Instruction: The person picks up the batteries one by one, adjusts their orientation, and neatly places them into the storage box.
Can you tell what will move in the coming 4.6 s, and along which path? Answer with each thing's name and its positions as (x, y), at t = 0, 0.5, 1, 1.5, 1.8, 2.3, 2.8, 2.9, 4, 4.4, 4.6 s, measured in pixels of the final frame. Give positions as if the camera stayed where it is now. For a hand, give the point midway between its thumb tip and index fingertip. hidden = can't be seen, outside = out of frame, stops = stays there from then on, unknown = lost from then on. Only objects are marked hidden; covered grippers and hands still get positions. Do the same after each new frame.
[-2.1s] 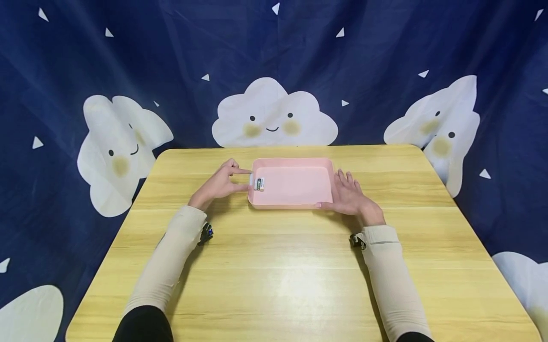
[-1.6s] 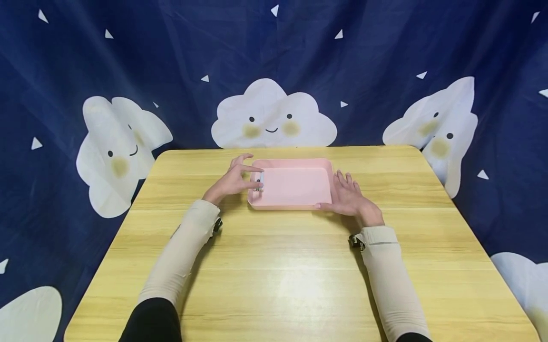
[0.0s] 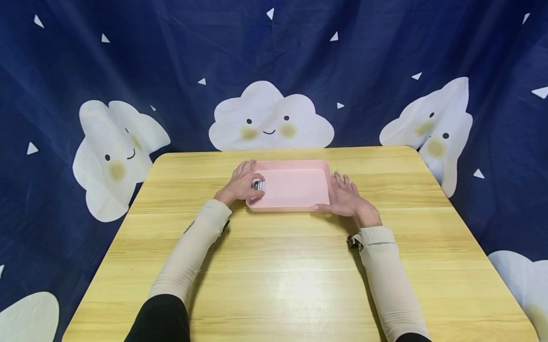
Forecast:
white battery: hidden hidden hidden (197, 225) (197, 225) (200, 225) (200, 218) (200, 219) (206, 216) (214, 204) (221, 196)
left hand: (262, 188) (259, 186) (237, 177) (210, 186) (201, 205) (199, 224) (201, 219) (200, 221) (205, 219) (213, 206) (220, 197)

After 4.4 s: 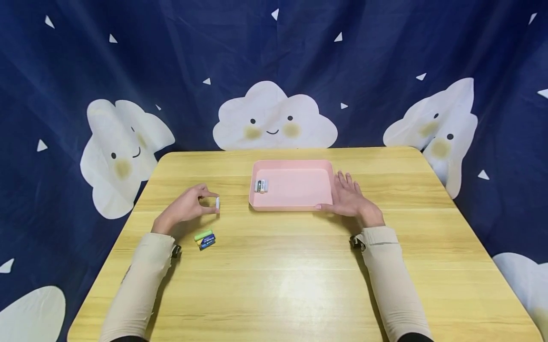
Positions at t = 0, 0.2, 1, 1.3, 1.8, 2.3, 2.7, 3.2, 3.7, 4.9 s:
white battery: (218, 202) (225, 195) (249, 179) (257, 178) (266, 181) (269, 185) stops
left hand: (217, 204) (224, 196) (248, 179) (256, 178) (265, 183) (269, 187) (268, 188) (269, 185) (244, 175) (201, 232)

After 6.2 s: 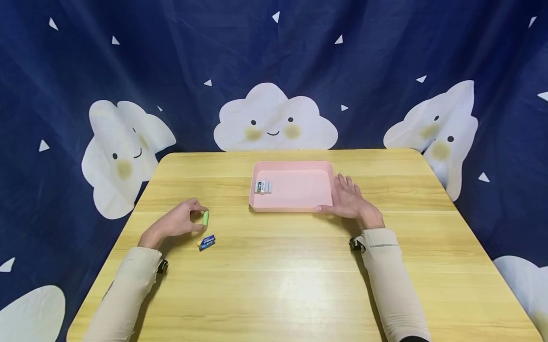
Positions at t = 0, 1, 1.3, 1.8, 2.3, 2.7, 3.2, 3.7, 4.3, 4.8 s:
green battery: (205, 219) (246, 181) (257, 176) (269, 177) (275, 182) (274, 186) stops
left hand: (205, 220) (245, 183) (256, 176) (268, 178) (274, 184) (274, 188) (273, 189) (273, 190) (257, 178) (221, 187)

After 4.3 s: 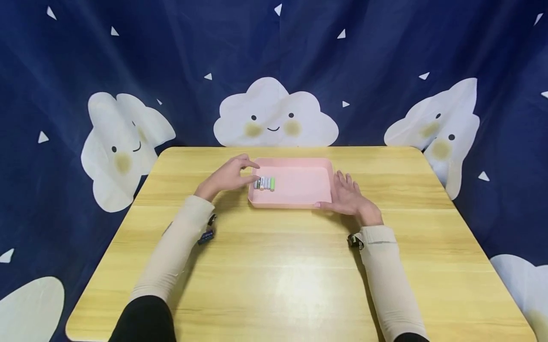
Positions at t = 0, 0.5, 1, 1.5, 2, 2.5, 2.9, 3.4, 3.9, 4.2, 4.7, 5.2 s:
blue and yellow battery: (206, 235) (206, 235) (206, 235) (205, 234) (206, 233) (209, 231) (212, 231) (213, 225) (220, 204) (231, 191) (249, 176) (264, 175)
left hand: (257, 174) (220, 183) (204, 210) (201, 235) (202, 236) (207, 235) (210, 235) (211, 229) (218, 207) (229, 194) (247, 179) (263, 177)

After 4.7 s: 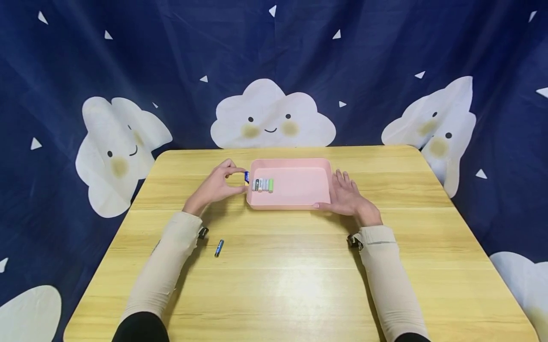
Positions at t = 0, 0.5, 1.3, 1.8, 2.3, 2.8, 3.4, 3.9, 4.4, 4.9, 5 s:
blue and yellow battery: (247, 179) (262, 177) (274, 182) stops
left hand: (245, 181) (260, 178) (273, 183) (273, 185) (274, 186) (272, 184) (245, 180) (219, 208) (215, 246) (219, 251) (219, 251)

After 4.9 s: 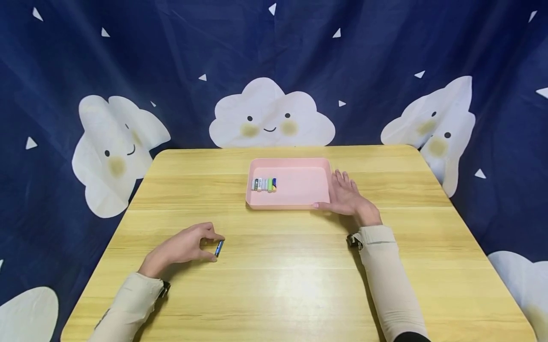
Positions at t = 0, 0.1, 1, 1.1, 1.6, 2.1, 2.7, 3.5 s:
slim blue and black battery: (219, 248) (219, 248) (234, 229) (237, 224) (250, 200) (264, 181) (274, 179) (278, 182)
left hand: (218, 251) (218, 251) (234, 232) (236, 227) (250, 202) (264, 182) (273, 180) (278, 184)

